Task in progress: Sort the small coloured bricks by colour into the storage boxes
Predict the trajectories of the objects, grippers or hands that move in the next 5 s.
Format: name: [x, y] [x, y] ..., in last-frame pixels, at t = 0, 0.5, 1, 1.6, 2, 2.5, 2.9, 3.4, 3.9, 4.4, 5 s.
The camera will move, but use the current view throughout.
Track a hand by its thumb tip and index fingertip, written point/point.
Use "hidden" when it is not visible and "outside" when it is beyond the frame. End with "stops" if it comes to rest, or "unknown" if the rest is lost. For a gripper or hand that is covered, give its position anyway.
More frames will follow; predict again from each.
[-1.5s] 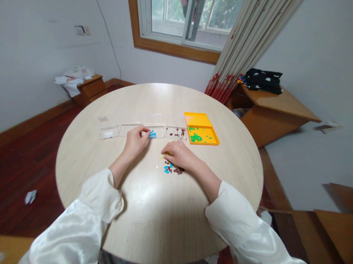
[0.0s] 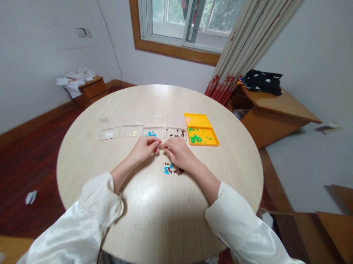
small yellow brick: hidden hidden [163, 145] [129, 135] [109, 129] stops
small yellow brick: [170, 155] [170, 155] [170, 155] [170, 155] [170, 155] [171, 155] [172, 154] [173, 154] [172, 151] [170, 149] [160, 152]
left hand: [160, 143]/[162, 145] [166, 150]/[168, 147] [164, 145]/[162, 143] [109, 125]/[111, 124] [106, 129]/[110, 128] [108, 129]/[111, 128] [120, 126]/[122, 126] [156, 142]/[158, 142] [158, 145]/[160, 145] [158, 141]/[161, 143] [161, 148]/[170, 149]
right hand: [165, 150]/[162, 152] [164, 147]/[161, 149] [168, 145]/[160, 142] [170, 156]/[167, 156] [173, 156]/[168, 157] [173, 155]/[169, 157] [174, 153]/[170, 157] [177, 153]/[171, 154] [174, 153]/[171, 156] [173, 147]/[172, 150] [164, 150]/[161, 153]

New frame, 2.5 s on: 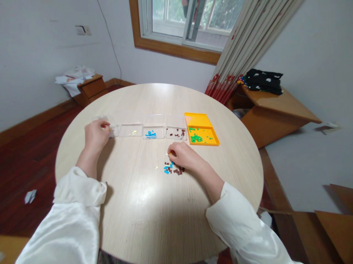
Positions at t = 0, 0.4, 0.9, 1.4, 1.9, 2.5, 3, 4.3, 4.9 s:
small yellow brick: [171, 154] [172, 154] [173, 153] [171, 151] [170, 148] [159, 151] hidden [111, 129] [110, 131]
left hand: [107, 128]/[110, 127] [120, 125]/[122, 125] [155, 142]/[157, 141] [158, 144]/[160, 144] [158, 140]/[161, 143] [161, 147]/[170, 148] [141, 133]/[145, 130] [107, 132]/[114, 128] [112, 126]/[115, 125]
right hand: [173, 154]/[169, 157] [174, 153]/[170, 157] [177, 152]/[171, 153] [174, 152]/[171, 156] [173, 147]/[172, 149] [164, 149]/[161, 152] [167, 152]/[165, 153] [159, 163]/[157, 167] [157, 166]/[157, 171]

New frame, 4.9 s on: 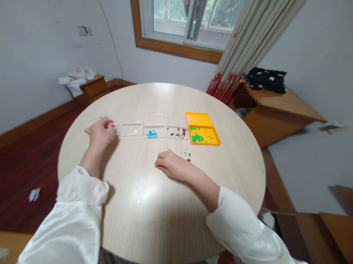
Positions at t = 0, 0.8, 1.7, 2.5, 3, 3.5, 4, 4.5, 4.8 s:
small brown brick: hidden hidden hidden hidden hidden hidden [154, 146] [154, 146] [149, 169]
left hand: [114, 126]/[116, 125] [156, 139]/[164, 150] [112, 115]/[128, 118] [154, 133]/[168, 146] [120, 116]/[139, 119] [116, 113]/[131, 118] [149, 132]/[163, 141] [148, 131]/[161, 142] [154, 136]/[168, 146]
right hand: [158, 166]/[158, 170] [160, 152]/[153, 150] [172, 165]/[167, 168] [165, 150]/[164, 153] [165, 159]/[162, 161] [164, 157]/[162, 160] [166, 150]/[163, 151] [167, 156]/[165, 158] [167, 149]/[165, 150]

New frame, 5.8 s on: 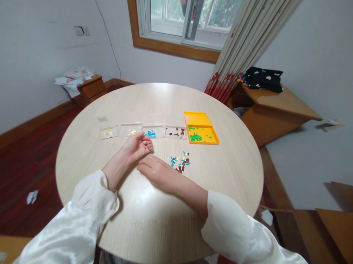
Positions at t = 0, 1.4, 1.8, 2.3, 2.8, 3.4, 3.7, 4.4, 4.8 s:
left hand: [146, 133]/[146, 136] [170, 121]/[173, 123] [172, 142]/[172, 144] [174, 147]/[175, 150] [170, 148]/[171, 151] [166, 158]/[172, 159] [166, 158]/[171, 160] [166, 142]/[167, 143] [171, 130]/[173, 131]
right hand: [141, 169]/[138, 173] [186, 149]/[183, 152] [187, 154]/[181, 156] [186, 153]/[182, 156] [186, 153]/[181, 156] [182, 145]/[177, 143] [180, 142]/[177, 142] [185, 132]/[182, 126] [185, 134]/[180, 129]

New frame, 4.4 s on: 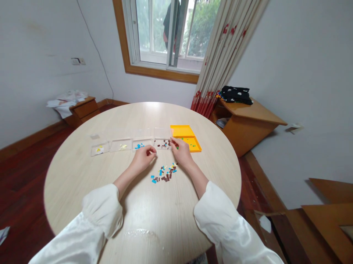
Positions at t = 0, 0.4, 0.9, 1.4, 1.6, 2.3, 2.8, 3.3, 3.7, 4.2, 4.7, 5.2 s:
small blue brick: [154, 181] [154, 181] [154, 181] [154, 181] [154, 181] [153, 179] [156, 161] [157, 155] [149, 146] [139, 143] hidden hidden
small blue brick: [152, 177] [152, 177] [152, 177] [153, 177] [153, 178] [145, 156] [140, 143] hidden hidden hidden hidden hidden
left hand: [155, 153]/[156, 154] [159, 143]/[161, 143] [155, 145]/[154, 150] [152, 179]/[153, 180] [152, 178]/[153, 180] [150, 174]/[152, 178] [139, 143]/[142, 141] [156, 157]/[156, 159] [149, 148]/[148, 149] [139, 144]/[140, 142] [142, 146]/[144, 145] [143, 146]/[144, 145]
right hand: [171, 143]/[168, 138] [171, 145]/[167, 141] [164, 167]/[161, 169] [159, 179]/[156, 180] [159, 181]/[156, 181] [155, 182]/[152, 181] [157, 165]/[153, 162] [158, 158]/[154, 153] [159, 157]/[155, 155] [160, 180]/[154, 184] [157, 176]/[154, 181] [160, 175]/[154, 180]

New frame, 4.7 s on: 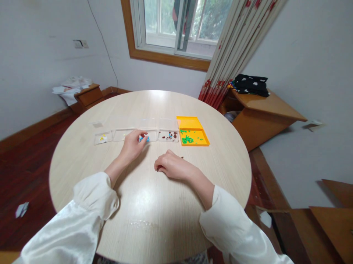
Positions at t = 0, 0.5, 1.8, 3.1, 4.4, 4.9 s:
left hand: [146, 137]/[148, 136] [147, 137]/[148, 136] [158, 170]/[158, 167] [154, 149]/[157, 150] [150, 142]/[150, 142] [161, 158]/[164, 160]
right hand: [161, 169]/[157, 174] [164, 167]/[158, 172] [173, 135]/[169, 136] [173, 135]/[170, 136] [149, 142]/[148, 143] [170, 133]/[165, 134]

